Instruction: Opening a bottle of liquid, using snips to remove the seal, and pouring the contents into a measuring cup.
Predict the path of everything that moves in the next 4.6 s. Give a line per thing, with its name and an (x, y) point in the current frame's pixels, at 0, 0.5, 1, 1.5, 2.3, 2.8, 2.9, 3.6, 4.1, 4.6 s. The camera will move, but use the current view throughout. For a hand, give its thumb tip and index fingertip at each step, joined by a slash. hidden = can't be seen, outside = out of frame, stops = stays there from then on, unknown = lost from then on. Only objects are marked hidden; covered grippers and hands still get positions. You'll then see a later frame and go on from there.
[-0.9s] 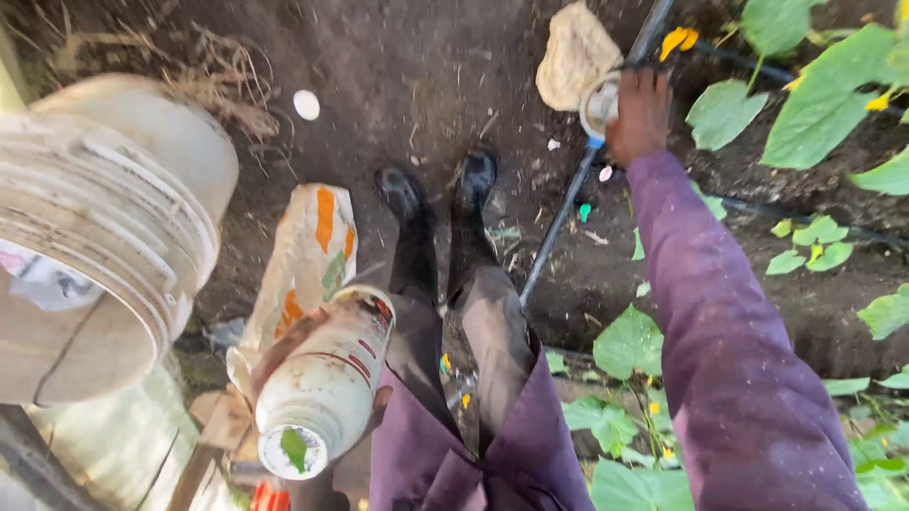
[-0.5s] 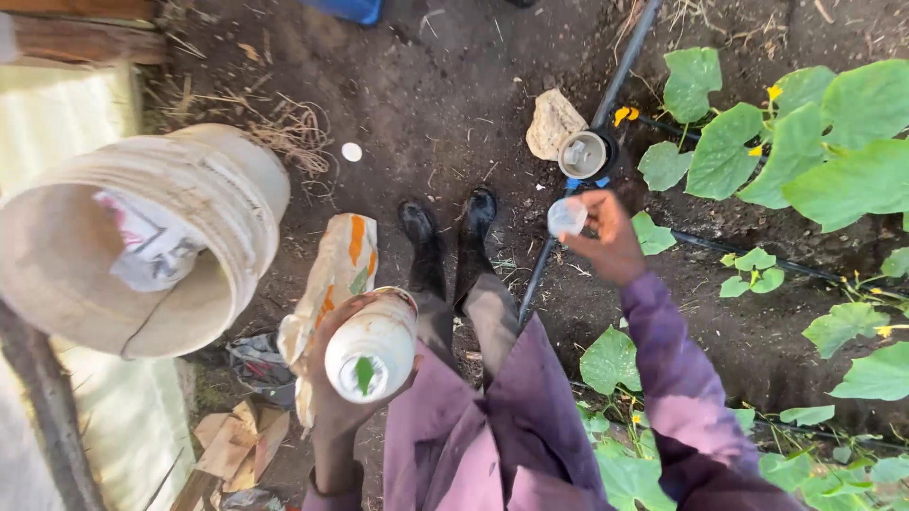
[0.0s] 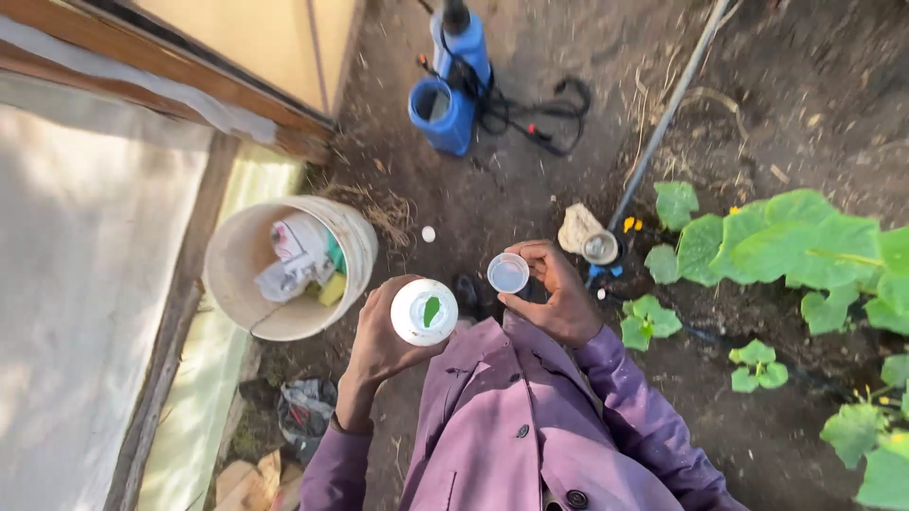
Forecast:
white plastic bottle with red label: (423, 312) (364, 309) (341, 325) (326, 315) (315, 280) (306, 270) (305, 268) (275, 258) (261, 258) (249, 263)
small clear measuring cup: (508, 273) (449, 289) (442, 304) (441, 305) (447, 299) (453, 299) (453, 299) (449, 289) (444, 286) (439, 285)
left hand: (450, 339)/(420, 280) (392, 356)/(371, 269) (365, 378)/(366, 290) (344, 369)/(367, 277) (329, 337)/(370, 249) (320, 332)/(366, 243) (317, 331)/(366, 241) (311, 335)/(336, 218) (310, 339)/(329, 216) (305, 342)/(312, 221)
right hand: (499, 297)/(519, 260) (446, 318)/(464, 273) (437, 329)/(456, 288) (435, 330)/(453, 296) (442, 327)/(463, 288) (445, 327)/(468, 286) (445, 328)/(468, 287) (439, 321)/(455, 273) (437, 317)/(452, 269) (434, 314)/(447, 264)

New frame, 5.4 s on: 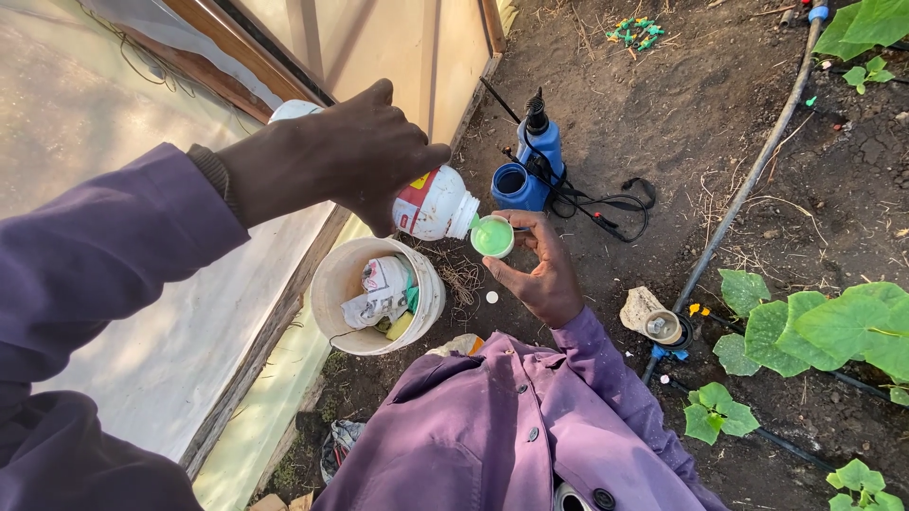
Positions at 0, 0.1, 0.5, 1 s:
left hand: (396, 239)/(415, 167) (395, 236)/(417, 168) (401, 244)/(427, 172) (401, 248)/(432, 176)

